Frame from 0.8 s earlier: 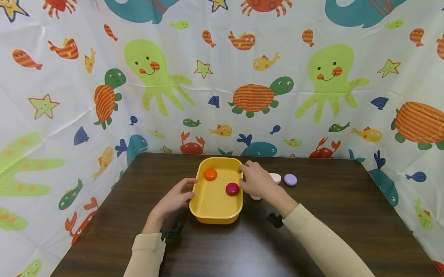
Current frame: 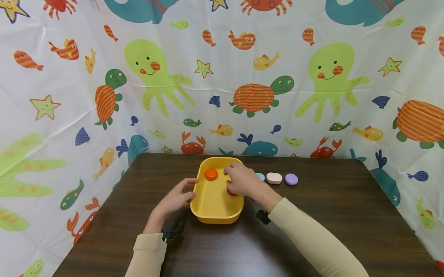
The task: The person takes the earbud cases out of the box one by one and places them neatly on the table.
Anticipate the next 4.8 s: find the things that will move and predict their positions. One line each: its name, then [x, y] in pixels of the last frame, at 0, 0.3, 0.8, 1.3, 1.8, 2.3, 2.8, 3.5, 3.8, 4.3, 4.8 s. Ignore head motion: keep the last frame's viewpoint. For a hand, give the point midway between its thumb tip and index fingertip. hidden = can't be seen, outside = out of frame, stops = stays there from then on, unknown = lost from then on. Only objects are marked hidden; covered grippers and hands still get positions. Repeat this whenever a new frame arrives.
magenta round earbud case: [232, 191] hidden hidden hidden hidden hidden [217, 192] [216, 193] [217, 192] [219, 190] [226, 189]
right hand: [212, 179] [210, 181] [207, 185] [206, 188] [204, 188] [204, 190] [203, 193] [201, 195] [202, 194] [203, 192] [210, 192]

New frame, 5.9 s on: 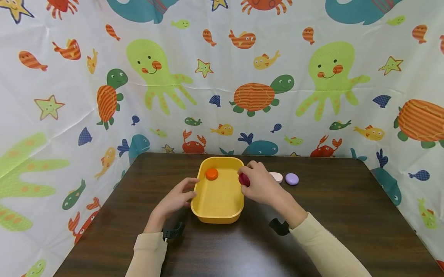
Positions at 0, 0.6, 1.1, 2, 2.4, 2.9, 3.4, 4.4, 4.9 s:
magenta round earbud case: [244, 179] [257, 176] [264, 176] [269, 185] [270, 189] [270, 189] [271, 190] [272, 199] [272, 199]
right hand: [226, 180] [239, 176] [246, 177] [254, 188] [255, 192] [254, 191] [255, 191] [247, 180] [240, 177]

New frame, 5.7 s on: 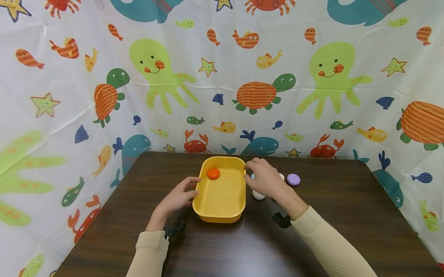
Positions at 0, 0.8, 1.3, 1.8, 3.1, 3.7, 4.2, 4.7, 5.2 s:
right hand: [230, 172] [215, 173] [210, 172] [204, 169] [195, 168] [196, 178] [197, 182] [196, 184] [198, 185]

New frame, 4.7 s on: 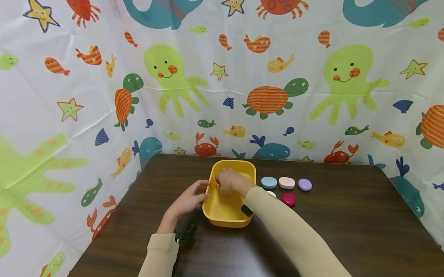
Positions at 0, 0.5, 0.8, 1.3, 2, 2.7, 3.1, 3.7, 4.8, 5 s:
orange round earbud case: [219, 182] [219, 183] [219, 183] [220, 177] [221, 179] [224, 184] [228, 185] [238, 187] [263, 181] [267, 180]
right hand: [206, 187] [208, 189] [208, 188] [207, 184] [207, 183] [209, 187] [212, 188] [222, 189] [245, 182] [249, 182]

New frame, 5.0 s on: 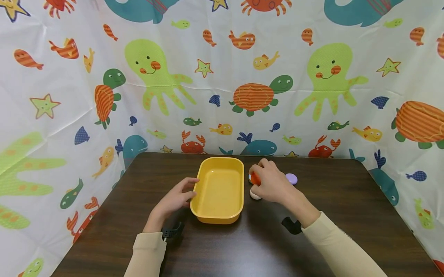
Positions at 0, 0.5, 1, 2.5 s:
orange round earbud case: [255, 178] [265, 177] [273, 177] hidden
right hand: [237, 180] [246, 179] [255, 179] unknown

